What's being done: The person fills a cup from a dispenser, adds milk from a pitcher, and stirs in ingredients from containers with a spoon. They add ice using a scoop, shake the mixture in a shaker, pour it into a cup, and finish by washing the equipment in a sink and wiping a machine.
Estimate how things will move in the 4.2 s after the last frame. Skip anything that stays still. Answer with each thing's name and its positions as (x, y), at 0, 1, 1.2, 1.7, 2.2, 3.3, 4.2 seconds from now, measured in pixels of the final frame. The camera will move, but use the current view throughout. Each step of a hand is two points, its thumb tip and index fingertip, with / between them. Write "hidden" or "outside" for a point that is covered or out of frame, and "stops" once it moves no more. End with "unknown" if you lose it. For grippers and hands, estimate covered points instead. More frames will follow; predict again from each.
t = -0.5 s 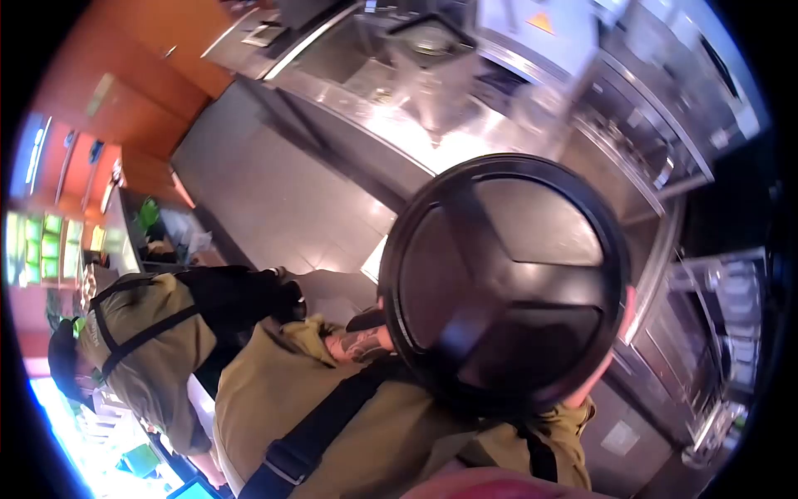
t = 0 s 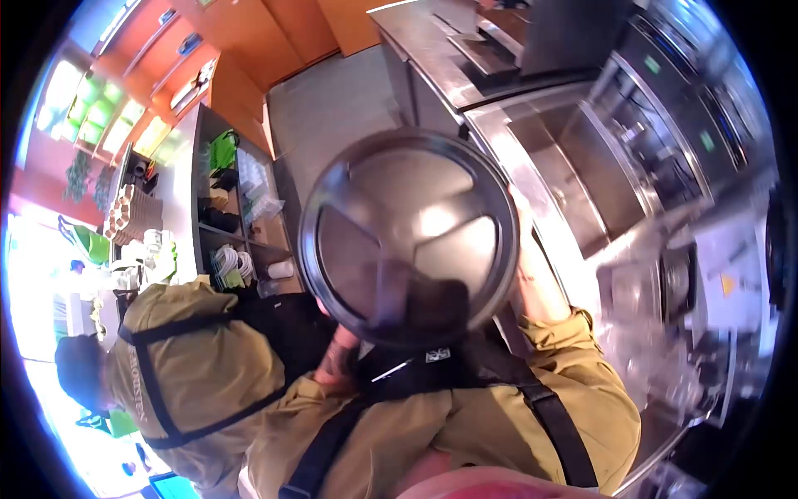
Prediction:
steel drink dispenser urn with black lid: (409, 240) outside (409, 3) (409, 3) hidden hidden hidden
clear blender jar with black lid: (642, 291) (642, 291) (642, 291) (642, 291) (660, 290) outside (661, 498)
clear shaker cup: (638, 353) (638, 353) (638, 353) (638, 353) (636, 389) outside outside
clear domed shaker lid: (667, 371) (667, 371) (667, 371) (667, 371) (659, 416) outside hidden
left hand: (366, 244)/(375, 248) (376, 3)/(377, 7) (386, 13)/(388, 18) (616, 290)/(614, 296) (673, 309)/(650, 318) outside outside
right hand: (517, 186)/(488, 175) outside (463, 86)/(449, 85) (680, 375)/(670, 435) (669, 416)/(671, 440) unknown

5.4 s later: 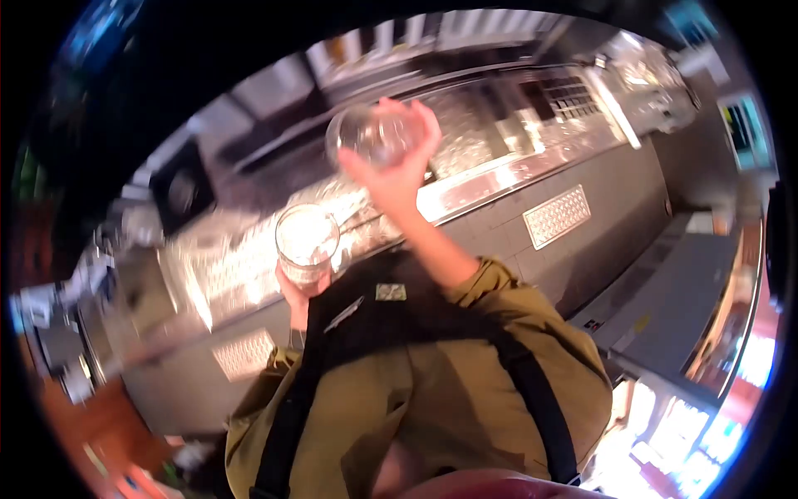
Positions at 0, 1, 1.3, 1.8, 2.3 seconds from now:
clear shaker cup: (307, 246) (308, 223) (324, 222) (356, 201) (390, 186)
clear domed shaker lid: (373, 137) hidden hidden hidden (318, 200)
metal ice scoop: hidden (418, 152) (425, 130) (440, 119) (460, 125)
left hand: (278, 257)/(304, 246) (294, 262)/(308, 240) (314, 267)/(322, 248) (330, 238)/(343, 227) (345, 208)/(373, 201)
right hand: (328, 170)/(389, 112) (434, 127)/(433, 125) (433, 126)/(435, 124) (466, 119)/(467, 116) (503, 112)/(506, 103)

